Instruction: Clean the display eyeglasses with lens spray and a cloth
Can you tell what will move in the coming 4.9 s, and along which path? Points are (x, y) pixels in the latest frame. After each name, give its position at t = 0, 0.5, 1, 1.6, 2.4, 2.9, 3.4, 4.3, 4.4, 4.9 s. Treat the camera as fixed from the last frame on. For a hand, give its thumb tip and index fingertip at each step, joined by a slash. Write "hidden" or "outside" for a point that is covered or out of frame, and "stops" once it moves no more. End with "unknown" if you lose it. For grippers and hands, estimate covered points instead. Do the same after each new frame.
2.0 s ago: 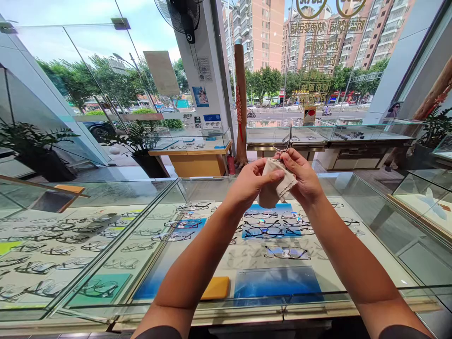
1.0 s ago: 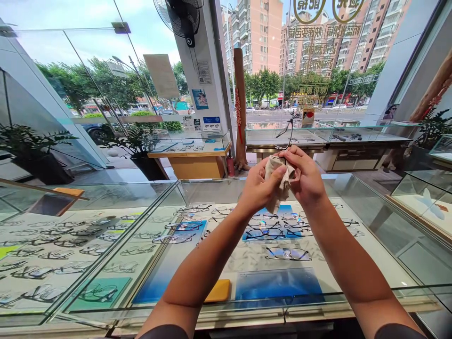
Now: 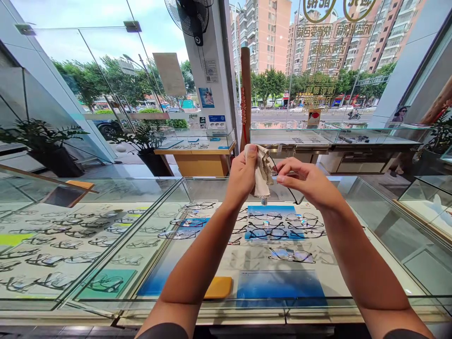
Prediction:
beige cleaning cloth: (261, 171) (264, 173) (267, 173) (244, 168) (261, 172) (257, 172) (232, 161) (237, 160) (237, 161) (235, 156)
black half-rim eyeglasses: (280, 172) (280, 169) (283, 170) (291, 165) (294, 172) (294, 170) (275, 146) (284, 140) stops
left hand: (257, 145)/(261, 162) (278, 166)/(273, 160) (276, 163)/(274, 162) (254, 146)/(252, 155) (289, 182)/(281, 148) (288, 181)/(274, 147) (269, 158)/(238, 138) (270, 154)/(249, 137) (270, 154)/(250, 137) (266, 152)/(251, 135)
right hand: (276, 179)/(281, 182) (279, 170)/(285, 176) (280, 170)/(285, 177) (290, 165)/(291, 170) (296, 172)/(298, 181) (300, 168)/(298, 173) (298, 169)/(309, 141) (309, 154)/(319, 131) (311, 152)/(322, 131) (316, 150)/(322, 134)

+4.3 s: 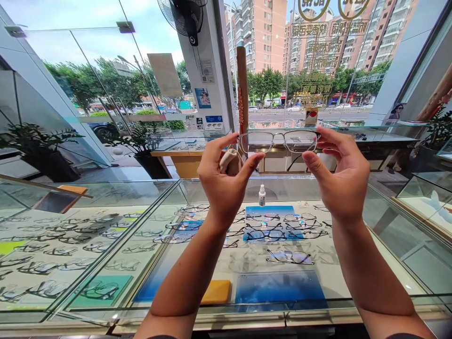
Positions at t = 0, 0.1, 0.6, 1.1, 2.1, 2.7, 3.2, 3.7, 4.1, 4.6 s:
beige cleaning cloth: (230, 162) (230, 162) (229, 157) (232, 157) (235, 158) (231, 162) (237, 167) (238, 168) (234, 168) (236, 163)
black half-rim eyeglasses: (279, 140) (280, 140) (282, 139) (283, 138) (273, 144) (268, 142) (274, 148) stops
left hand: (265, 155)/(242, 137) (264, 155)/(243, 137) (261, 152)/(245, 136) (258, 153)/(246, 137) (265, 154)/(244, 138) (262, 156)/(227, 135) (266, 160)/(233, 138) (270, 160)/(236, 140) (270, 160)/(232, 142) (266, 155)/(239, 143)
right hand: (304, 153)/(315, 130) (306, 152)/(317, 130) (312, 150)/(318, 133) (312, 151)/(319, 132) (300, 162)/(315, 135) (302, 154)/(307, 134) (313, 143)/(311, 141) (313, 144)/(311, 143) (313, 144)/(311, 146) (317, 144)/(315, 144)

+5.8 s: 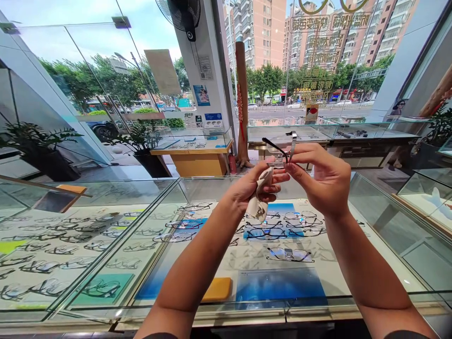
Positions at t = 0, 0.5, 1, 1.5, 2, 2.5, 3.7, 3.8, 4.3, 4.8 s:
beige cleaning cloth: (258, 200) (255, 168) (256, 171) (262, 183) (263, 186) (262, 186) (248, 170) (248, 168) (250, 168) (252, 169)
black half-rim eyeglasses: (284, 153) (327, 136) (332, 206) (329, 206) (326, 206) hidden hidden hidden hidden hidden
thin metal-frame eyeglasses: hidden (331, 204) hidden hidden hidden (329, 200) (275, 168) (277, 168) (274, 170) (273, 170)
left hand: (279, 156)/(284, 174) (271, 175)/(263, 178) (272, 178)/(261, 182) (271, 195)/(265, 198) (271, 197)/(266, 201) (267, 196)/(263, 202) (276, 171)/(264, 175) stops
right hand: (287, 166)/(285, 164) (326, 149)/(327, 149) (347, 204)/(341, 209) (341, 209)/(335, 212) (338, 203)/(334, 203) (326, 196)/(330, 195) (285, 175)/(274, 172) (286, 175)/(274, 172) (284, 176)/(271, 175) (282, 178)/(270, 174)

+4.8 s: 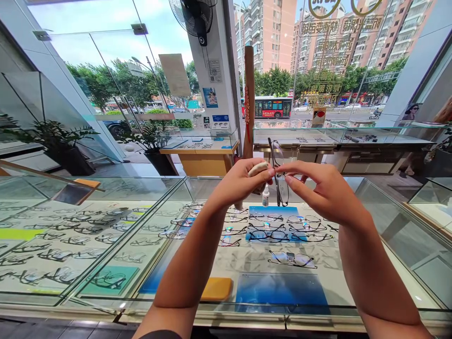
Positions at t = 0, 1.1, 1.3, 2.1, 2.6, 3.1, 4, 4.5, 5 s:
beige cleaning cloth: (257, 170) (253, 167) (251, 161) (281, 182) (278, 179) (268, 180) (254, 180) (253, 192) (258, 187)
thin metal-frame eyeglasses: (278, 172) (287, 171) (289, 176) (295, 164) (305, 149) (315, 146) (314, 147) (296, 157) (283, 168)
small white spray bottle: (266, 195) (266, 195) (266, 195) (266, 195) (266, 195) (266, 194) (251, 157) (255, 166) (265, 165)
left hand: (279, 172)/(271, 179) (272, 171)/(265, 173) (260, 164)/(258, 166) (284, 186)/(289, 181) (288, 184)/(285, 186) (262, 179)/(265, 182) (254, 151)/(255, 154) (248, 147)/(256, 171) (267, 154)/(267, 172)
right hand: (287, 181)/(275, 176) (288, 169)/(292, 175) (290, 175)/(297, 180) (297, 159)/(299, 165) (307, 147)/(305, 153) (321, 139)/(317, 144) (318, 138)/(315, 144) (296, 152)/(299, 159) (278, 166)/(285, 173)

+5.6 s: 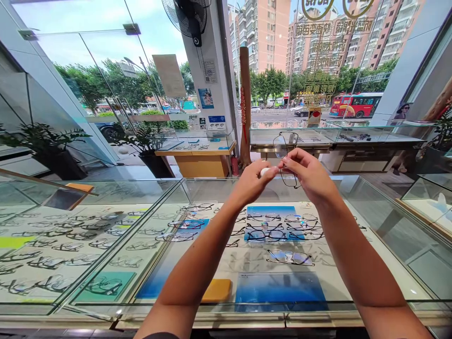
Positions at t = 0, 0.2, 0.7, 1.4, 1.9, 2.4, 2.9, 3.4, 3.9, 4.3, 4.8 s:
beige cleaning cloth: (260, 190) (261, 191) (264, 192) hidden hidden (235, 170) (264, 178) (272, 187) (274, 185) (277, 185) (283, 182)
thin metal-frame eyeglasses: (285, 160) (286, 159) (291, 155) (291, 155) (292, 155) (294, 154) (292, 154) (290, 155) (287, 155) (284, 153) (284, 152)
small white spray bottle: (266, 171) (274, 178) (269, 169) (260, 192) (260, 193) (262, 197) stops
left hand: (278, 167)/(270, 180) (287, 175)/(274, 185) (275, 176)/(273, 176) (261, 199)/(259, 194) (261, 202)/(259, 195) (242, 171)/(239, 166) (268, 158)/(264, 163) (282, 166)/(274, 170) (283, 165)/(273, 168) (284, 167)/(282, 176) (294, 173)/(289, 172)
right hand: (281, 158)/(286, 164) (282, 157)/(288, 162) (287, 153)/(292, 159) (287, 153)/(292, 158) (288, 153)/(292, 158) (291, 152)/(294, 157) (291, 152)/(294, 158) (289, 153)/(291, 159) (283, 155)/(286, 161) stops

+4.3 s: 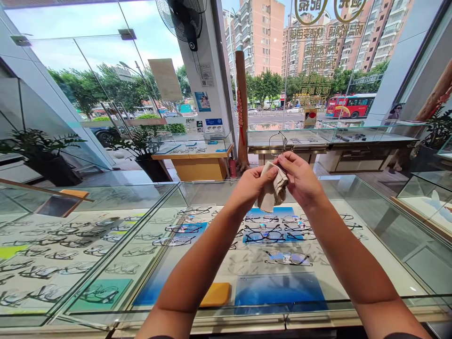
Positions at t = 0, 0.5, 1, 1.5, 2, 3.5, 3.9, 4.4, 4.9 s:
beige cleaning cloth: (273, 186) (279, 183) (278, 178) (260, 176) (255, 174) (239, 173) (249, 170) (239, 169) (228, 165)
thin metal-frame eyeglasses: (279, 155) (279, 154) (280, 154) (281, 161) (270, 179) (282, 167) (279, 170) (273, 160) (268, 151)
left hand: (280, 168)/(278, 177) (289, 174)/(285, 173) (287, 173)/(286, 170) (257, 153)/(263, 167) (256, 152)/(257, 167) (250, 153)/(251, 152) (278, 177)/(265, 144) (270, 170)/(251, 146) (259, 161)/(237, 143)
right hand: (278, 156)/(280, 162) (278, 155)/(280, 162) (279, 155)/(282, 160) (280, 161)/(283, 164) (263, 178)/(270, 181) (283, 166)/(287, 171) (281, 167)/(285, 175) (286, 168)/(292, 154) (289, 164)/(300, 149)

